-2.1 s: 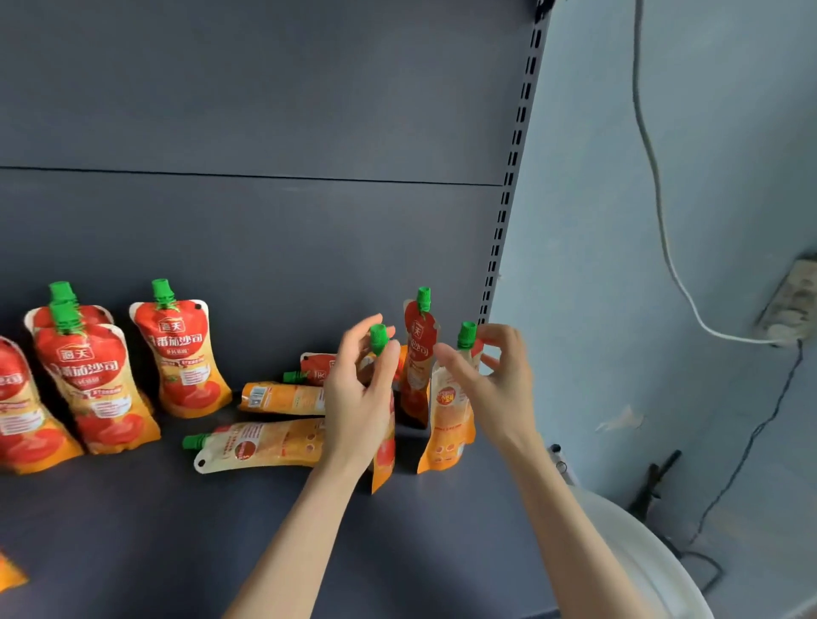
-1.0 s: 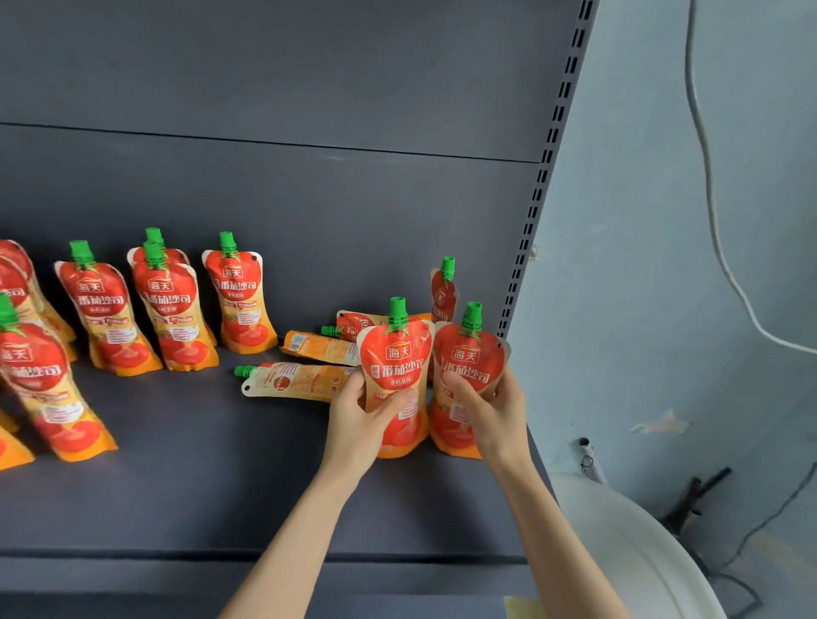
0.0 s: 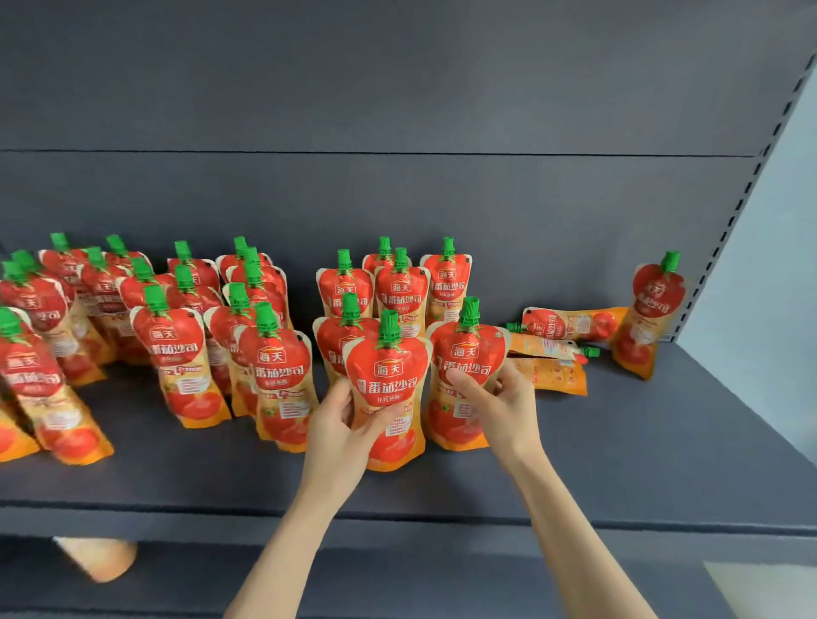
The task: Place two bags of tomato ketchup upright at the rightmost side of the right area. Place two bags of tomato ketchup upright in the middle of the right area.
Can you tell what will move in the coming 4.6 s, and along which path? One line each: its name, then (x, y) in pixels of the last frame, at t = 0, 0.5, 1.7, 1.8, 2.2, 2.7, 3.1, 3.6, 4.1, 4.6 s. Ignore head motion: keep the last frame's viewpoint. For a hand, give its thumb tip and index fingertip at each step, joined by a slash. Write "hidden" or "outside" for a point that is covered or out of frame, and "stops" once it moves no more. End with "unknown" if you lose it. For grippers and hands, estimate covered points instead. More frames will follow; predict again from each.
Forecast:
ketchup pouch with green cap: (388, 398) (343, 408) (335, 405) stops
ketchup pouch with green cap: (463, 380) (426, 392) (414, 390) stops
ketchup pouch with green cap: (543, 375) (543, 375) (543, 375) (543, 375) (530, 375) (527, 390) (532, 389) (533, 390) (538, 394) (543, 367)
ketchup pouch with green cap: (543, 347) (543, 347) (543, 347) (543, 347) (543, 345) (535, 350) (534, 353) (534, 356) (540, 356) (571, 344)
left hand: (401, 406)/(386, 373) (361, 427)/(323, 392) (500, 435)/(503, 426) (526, 418)/(522, 406) (532, 354)/(499, 347) (532, 371)/(481, 358) (537, 371)/(475, 354) (534, 373)/(467, 342) (543, 368)/(491, 344) (545, 345)/(527, 326)
right hand: (451, 370)/(460, 374) (410, 410)/(425, 378) (576, 411)/(565, 404) (587, 403)/(579, 395) (578, 355)/(574, 345) (563, 359)/(562, 351) (560, 371)/(562, 349) (562, 380)/(558, 353) (562, 394)/(550, 366) (587, 347)/(583, 337)

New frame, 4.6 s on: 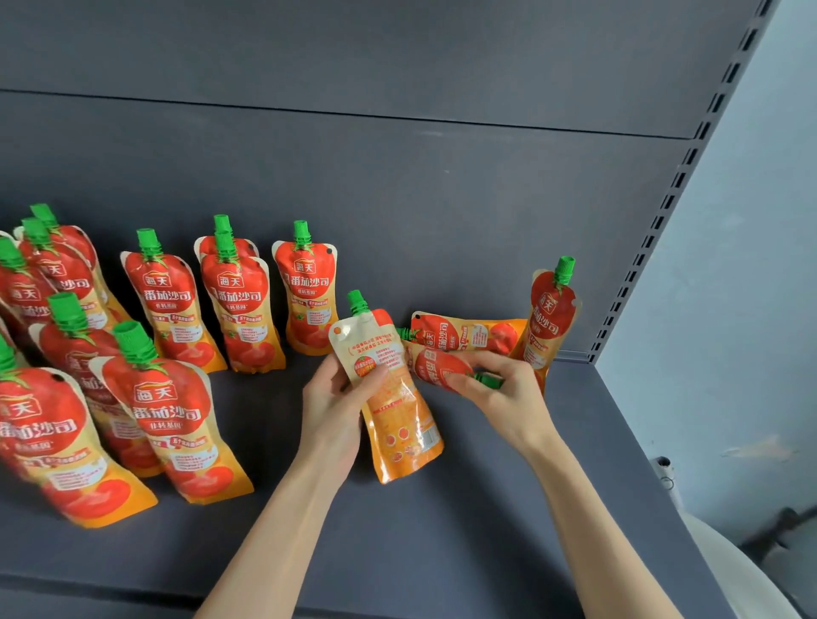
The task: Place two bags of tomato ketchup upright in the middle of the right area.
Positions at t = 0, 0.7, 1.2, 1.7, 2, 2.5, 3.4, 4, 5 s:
ketchup pouch with green cap: (386, 393) (358, 354) (364, 357) (366, 358) (355, 349) (354, 344) (352, 344) (325, 331) (324, 327)
ketchup pouch with green cap: (431, 365) (428, 342) (428, 341) (425, 345) (431, 344) (428, 341) (425, 343) (405, 326) (399, 324)
left hand: (387, 366)/(375, 340) (368, 318)/(353, 293) (373, 268)/(393, 265) (385, 299)/(366, 277) (370, 309)/(346, 292) (371, 320)/(336, 302) (368, 338)/(345, 314) (347, 342)/(305, 312) (461, 356)/(460, 346)
right hand: (446, 371)/(442, 359) (424, 288)/(427, 279) (439, 271)/(424, 267) (433, 286)/(447, 269) (424, 314)/(451, 318) (440, 294)/(430, 274) (412, 333)/(423, 309) (394, 349)/(408, 322) (532, 361)/(548, 360)

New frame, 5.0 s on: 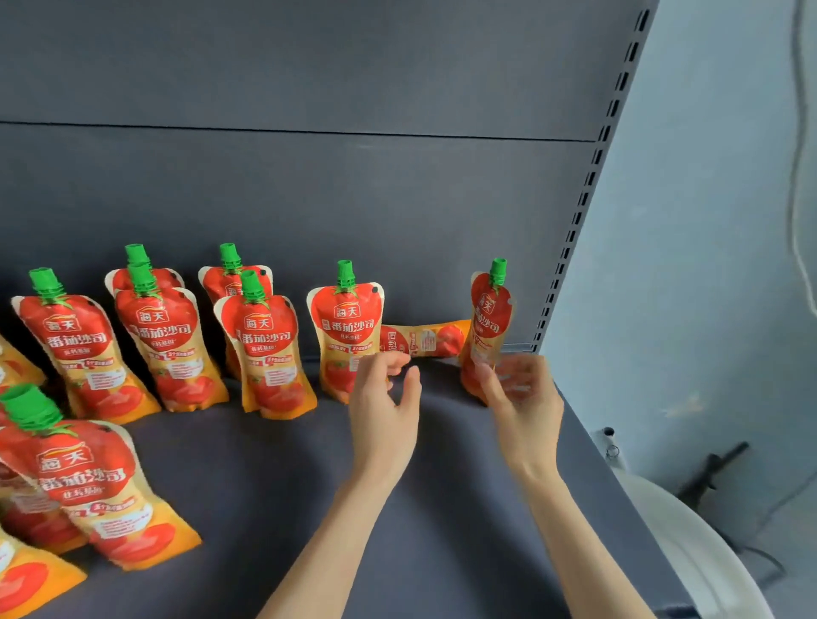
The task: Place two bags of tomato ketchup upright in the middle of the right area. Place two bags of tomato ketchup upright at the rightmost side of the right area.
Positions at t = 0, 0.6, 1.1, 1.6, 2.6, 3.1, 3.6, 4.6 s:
ketchup pouch with green cap: (421, 341) (423, 339) (454, 364) (486, 412) (486, 403) (467, 377) (436, 363) (433, 360)
ketchup pouch with green cap: (485, 332) (542, 330) (567, 335) (575, 352) (557, 369) (526, 358) (508, 353) (508, 352)
left hand: (413, 367)/(411, 357) (468, 342)/(445, 313) (503, 374)/(503, 368) (505, 448)/(522, 437) (501, 403)/(467, 366) (461, 345)/(453, 331) (468, 365)/(419, 334) (438, 403)/(399, 370)
right hand: (480, 363)/(495, 361) (528, 350)/(533, 342) (551, 352)/(560, 344) (559, 369)/(565, 358) (545, 385)/(542, 372) (518, 365)/(519, 351) (498, 369)/(498, 348) (507, 389)/(529, 359)

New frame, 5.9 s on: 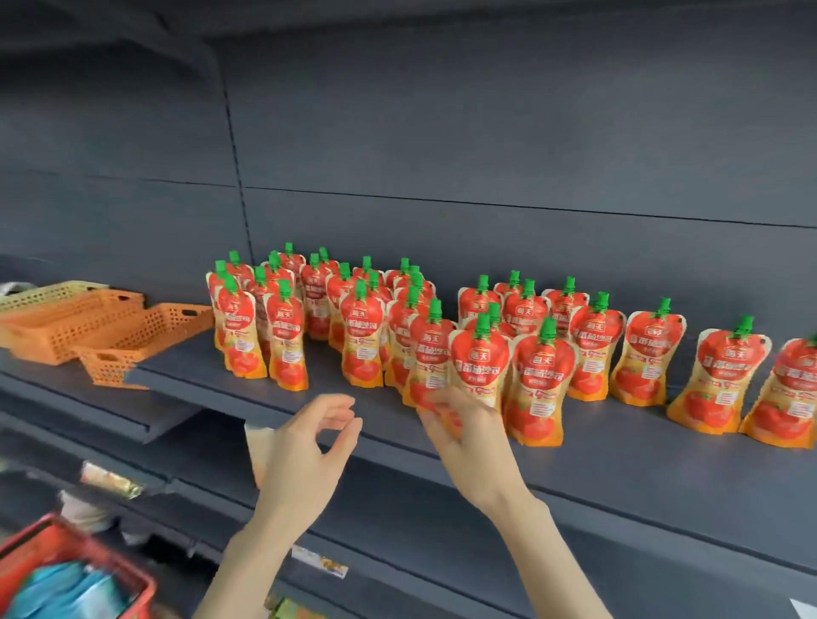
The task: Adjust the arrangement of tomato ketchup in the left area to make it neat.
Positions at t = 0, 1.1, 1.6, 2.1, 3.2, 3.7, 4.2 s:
left hand: (359, 422)/(359, 400) (267, 227)/(271, 221) (282, 232)/(291, 234) (288, 242)/(294, 248) (287, 244)/(292, 250) (285, 242)/(293, 247) (283, 240)/(294, 242)
right hand: (426, 404)/(420, 391) (300, 237)/(309, 234) (309, 248)/(317, 251) (315, 252)/(317, 257) (312, 252)/(313, 257) (309, 251)/(312, 258) (307, 244)/(315, 251)

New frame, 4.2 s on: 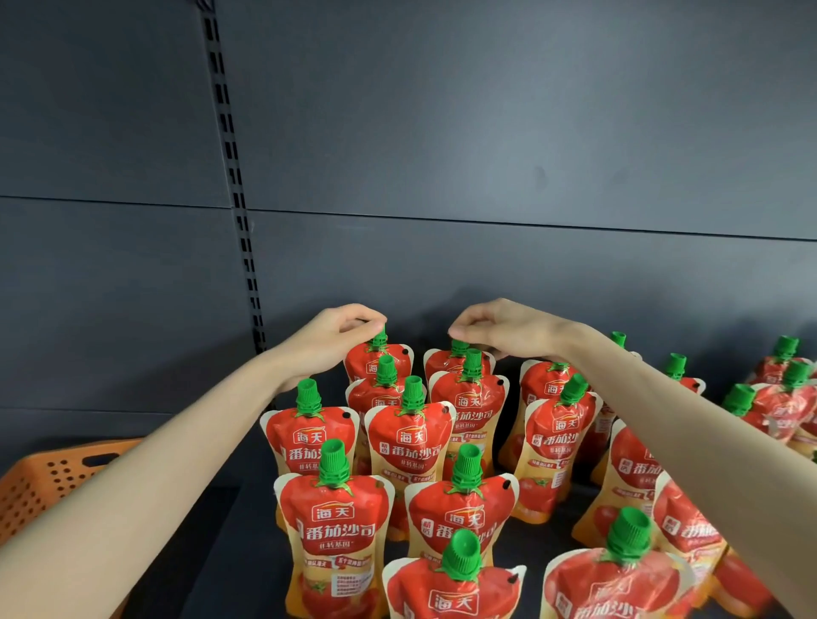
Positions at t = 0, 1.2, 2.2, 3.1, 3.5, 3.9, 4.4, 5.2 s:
ketchup pouch with green cap: (470, 411) (461, 406) (462, 406) (463, 409) (463, 408) (462, 408) (462, 407) (450, 383)
left hand: (382, 321)/(392, 320) (383, 347)/(396, 358) (383, 348)/(398, 356) (381, 357)/(397, 356) (381, 350)/(395, 354) (383, 350)/(397, 354) (382, 352)/(396, 347) (310, 398)/(337, 387)
right hand: (449, 329)/(445, 335) (447, 358)/(441, 359) (450, 358)/(442, 359) (453, 362)/(444, 350) (454, 363)/(445, 357) (453, 362)/(444, 354) (451, 363)/(442, 346) (409, 405)/(399, 383)

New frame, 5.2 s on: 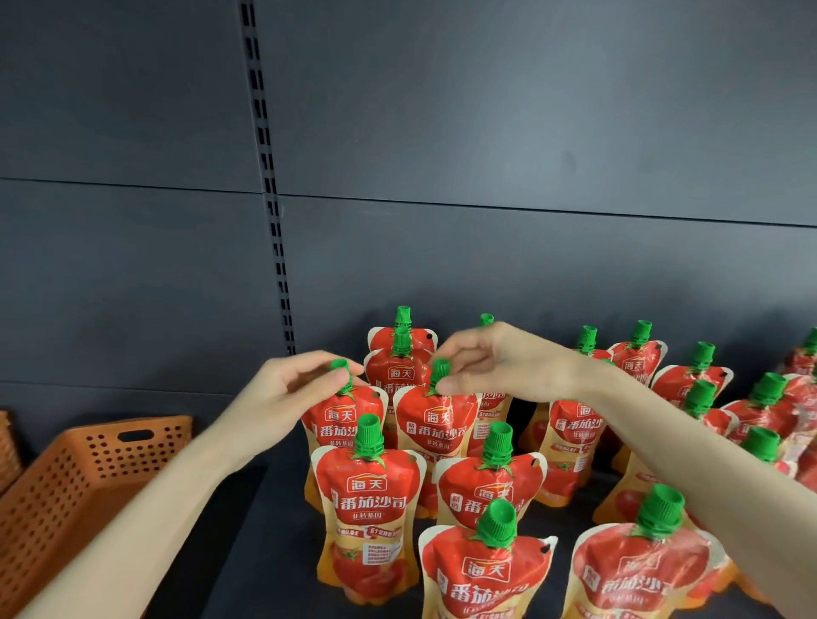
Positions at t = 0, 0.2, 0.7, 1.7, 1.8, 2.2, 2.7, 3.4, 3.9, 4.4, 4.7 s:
ketchup pouch with green cap: (341, 420) (350, 418) (401, 419) (406, 418) (407, 418) (405, 420) (424, 425) stops
ketchup pouch with green cap: (435, 428) (441, 426) (491, 418) stops
ketchup pouch with green cap: (368, 517) (368, 517) (368, 517) (368, 517) (368, 517) (368, 517) (368, 517) (389, 511) (399, 481) stops
ketchup pouch with green cap: (490, 494) (490, 494) (490, 494) (490, 494) (490, 494) (490, 494) (490, 494) (521, 494) (521, 478) (513, 474) (513, 475)
left hand: (349, 374)/(369, 367) (357, 367)/(376, 373) (404, 367)/(422, 362) (408, 369)/(426, 361) (409, 369)/(427, 360) (407, 369)/(425, 364) (369, 352)/(387, 344) (392, 438)/(407, 418) (400, 409)/(414, 389) (396, 408)/(413, 388) (395, 407)/(405, 383)
right hand: (438, 386)/(426, 365) (449, 385)/(438, 387) (495, 386)/(482, 377) (501, 377)/(482, 366) (502, 378)/(483, 365) (498, 378)/(479, 366) (522, 369)/(512, 344) (519, 439)/(493, 426) (516, 416)/(497, 408) (510, 412)/(489, 401) (512, 416)/(490, 395)

